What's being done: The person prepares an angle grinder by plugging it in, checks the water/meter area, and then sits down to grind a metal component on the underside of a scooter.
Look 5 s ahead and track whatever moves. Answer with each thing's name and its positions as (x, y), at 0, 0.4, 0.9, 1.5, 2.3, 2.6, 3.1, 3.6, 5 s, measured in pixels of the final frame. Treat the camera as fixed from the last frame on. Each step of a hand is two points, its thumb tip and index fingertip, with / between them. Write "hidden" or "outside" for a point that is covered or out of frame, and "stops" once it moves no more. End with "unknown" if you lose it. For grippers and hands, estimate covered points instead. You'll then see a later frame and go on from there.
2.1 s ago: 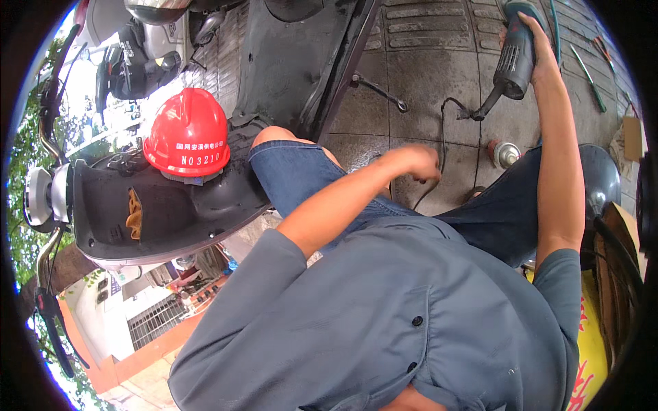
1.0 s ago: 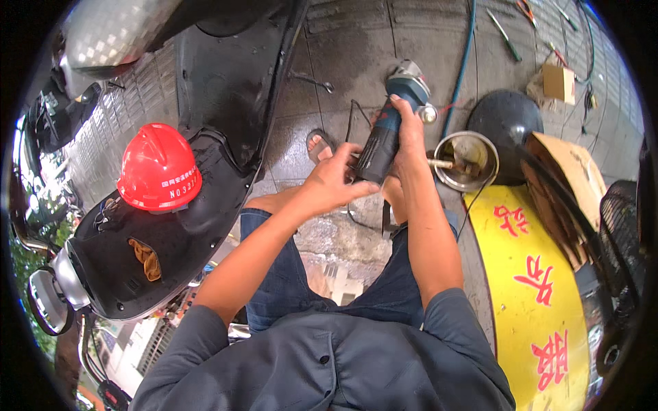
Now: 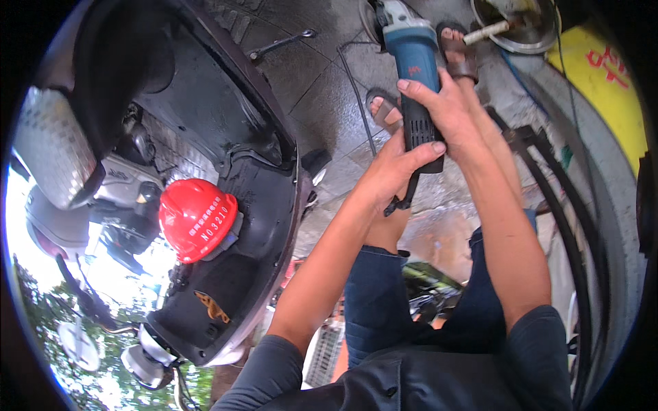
blue and black angle grinder: (416, 77) (425, 95) (426, 37) outside outside (300, 7) (314, 7) (295, 32) (290, 34)
black scooter side kickstand: (282, 43) (282, 43) (282, 43) (250, 22) (223, 39) stops
left hand: (441, 146)/(437, 135) (441, 170)/(437, 158) (305, 48)/(314, 55) (258, 3)/outside (327, 28)/(314, 16) (331, 28)/(318, 15) (353, 32)/(313, 18) (265, 33)/(297, 18) (257, 40)/(280, 24)
right hand: (405, 85)/(417, 80) (417, 93)/(422, 87) (406, 33)/(418, 21) outside outside (278, 11)/(293, 12) (292, 9)/(305, 9) (268, 43)/(285, 40) (260, 49)/(269, 49)

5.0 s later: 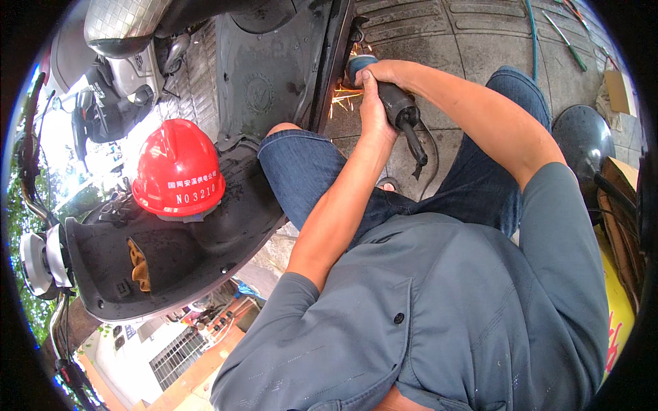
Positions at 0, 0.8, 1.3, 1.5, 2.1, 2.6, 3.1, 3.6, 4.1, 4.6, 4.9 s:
right hand: (352, 79)/(356, 85) (352, 79)/(357, 84) (352, 79)/(355, 83) (351, 81)/(356, 84) (360, 85)/(369, 92) (353, 83)/(358, 88) (350, 80)/(354, 85) (349, 78)/(352, 83) (357, 79)/(366, 84) (355, 85)/(363, 89) (348, 83)/(352, 87)

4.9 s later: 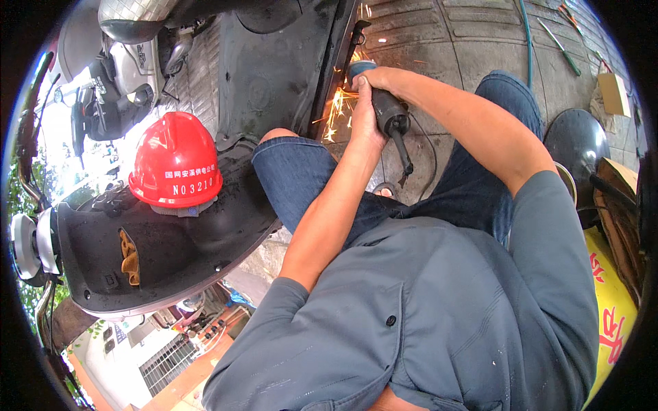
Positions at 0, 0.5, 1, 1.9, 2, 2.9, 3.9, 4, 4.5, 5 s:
blue and black angle grinder: (379, 97) (378, 96) (414, 68) (479, 12) (487, 21) (465, 22) (543, 98) (544, 109) (547, 95) (532, 73)
black scooter side kickstand: (351, 51) (351, 51) (350, 62) (361, 87) (361, 87) (361, 87) (361, 87) (361, 87) (361, 87) hidden
left hand: (356, 81)/(379, 82) (356, 78)/(378, 80) (390, 69)/(371, 64) (443, 89)/(432, 87) (439, 102)/(421, 86) (451, 54)/(445, 48) (531, 126)/(512, 70) (458, 135)/(444, 86) (314, 279)/(309, 266) (326, 283)/(322, 267)
right hand: (347, 87)/(350, 92) (346, 84)/(348, 89) (402, 44)/(410, 50) outside outside (461, 0)/(463, 11) (516, 120)/(506, 127) (530, 103)/(525, 113) (543, 87)/(541, 95) (539, 143)/(538, 140)

